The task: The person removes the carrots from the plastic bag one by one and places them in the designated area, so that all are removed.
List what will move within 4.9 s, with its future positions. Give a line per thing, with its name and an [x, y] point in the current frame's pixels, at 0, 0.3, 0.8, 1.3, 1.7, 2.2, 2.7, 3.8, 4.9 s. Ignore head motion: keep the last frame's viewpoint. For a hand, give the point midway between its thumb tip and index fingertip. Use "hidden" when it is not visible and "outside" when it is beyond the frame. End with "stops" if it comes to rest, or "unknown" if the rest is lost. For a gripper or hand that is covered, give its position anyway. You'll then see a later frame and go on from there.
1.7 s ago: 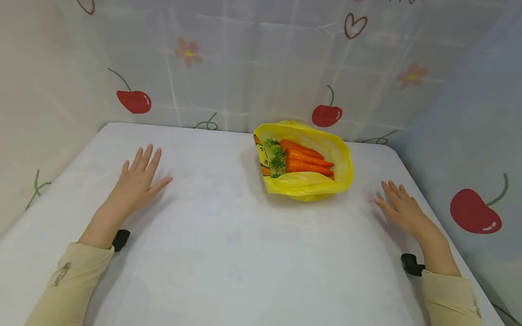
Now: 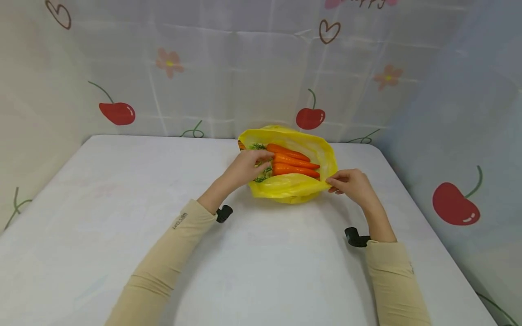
orange carrot with green leaves: hidden hidden [296, 182] [296, 183] [297, 182] [298, 184] [298, 182] [289, 177] [268, 171]
left hand: [275, 161] [277, 169] [274, 182] [277, 184] [282, 182] [291, 184] [290, 182] [277, 176] [256, 172]
right hand: [329, 182] [329, 188] [332, 200] stops

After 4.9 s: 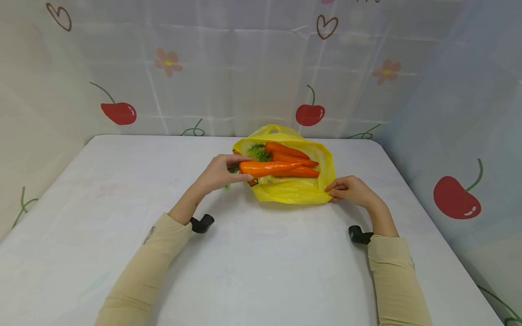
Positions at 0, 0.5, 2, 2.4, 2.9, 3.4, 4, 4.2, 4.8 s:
orange carrot with green leaves: [266, 168] [231, 167] [207, 160] stops
left hand: [254, 169] [219, 169] [198, 159] [198, 159] [195, 154] [242, 146] [282, 169] stops

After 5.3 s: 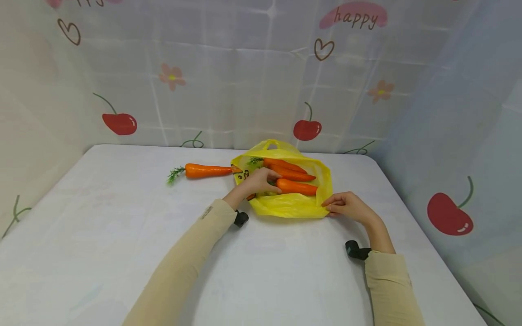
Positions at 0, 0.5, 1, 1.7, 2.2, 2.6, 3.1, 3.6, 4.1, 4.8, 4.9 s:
orange carrot with green leaves: [296, 187] [297, 189] [295, 187] [290, 180] [283, 179] [272, 179] [232, 174] [205, 173] [202, 181] stops
left hand: [288, 187] [286, 187] [287, 186] [277, 181] [268, 180] [252, 180] [218, 177] [190, 176] [187, 182] stops

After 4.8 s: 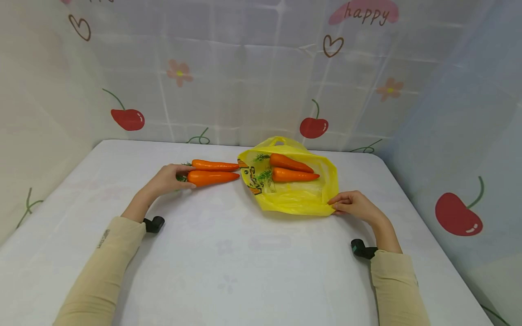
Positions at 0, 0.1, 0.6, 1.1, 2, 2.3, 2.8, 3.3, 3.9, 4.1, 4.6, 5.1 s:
orange carrot with green leaves: [294, 176] [294, 176] [294, 176] [294, 176] [294, 176] [294, 176] [294, 175] [295, 176] [298, 181] [298, 183] [298, 186] [294, 181]
left hand: [197, 177] [197, 177] [195, 177] [196, 179] [247, 171] [278, 167] [288, 172] [291, 174] [291, 183] [291, 184] [288, 184] [284, 181]

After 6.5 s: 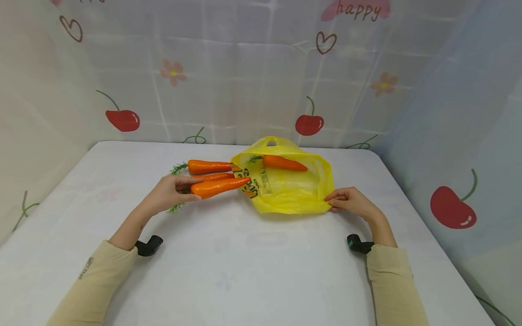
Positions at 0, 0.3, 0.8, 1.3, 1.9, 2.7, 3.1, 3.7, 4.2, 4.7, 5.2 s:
orange carrot with green leaves: [218, 187] [212, 190] [206, 192] stops
orange carrot with green leaves: [284, 163] [284, 163] [284, 163] [284, 163] [284, 163] [284, 163] [284, 163] [286, 167] [287, 167] [288, 167] [293, 174]
left hand: [205, 189] [199, 192] [192, 194] [190, 193] [189, 191] [258, 165] [258, 164] [257, 169] [257, 170] [258, 175] [258, 178]

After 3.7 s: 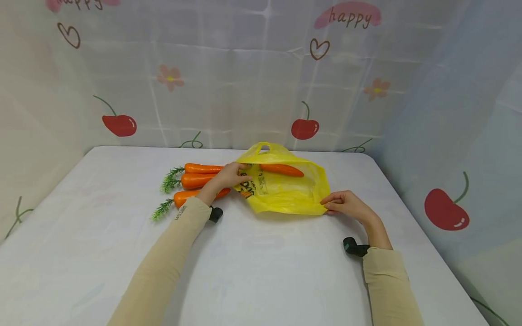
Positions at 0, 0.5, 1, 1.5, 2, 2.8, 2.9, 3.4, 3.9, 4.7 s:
orange carrot with green leaves: [281, 169] [282, 170] [284, 170] [288, 176] [290, 177] [293, 180] stops
left hand: [254, 173] [253, 173] [255, 178] [255, 182] [267, 176] [280, 177] [281, 177] [285, 181] stops

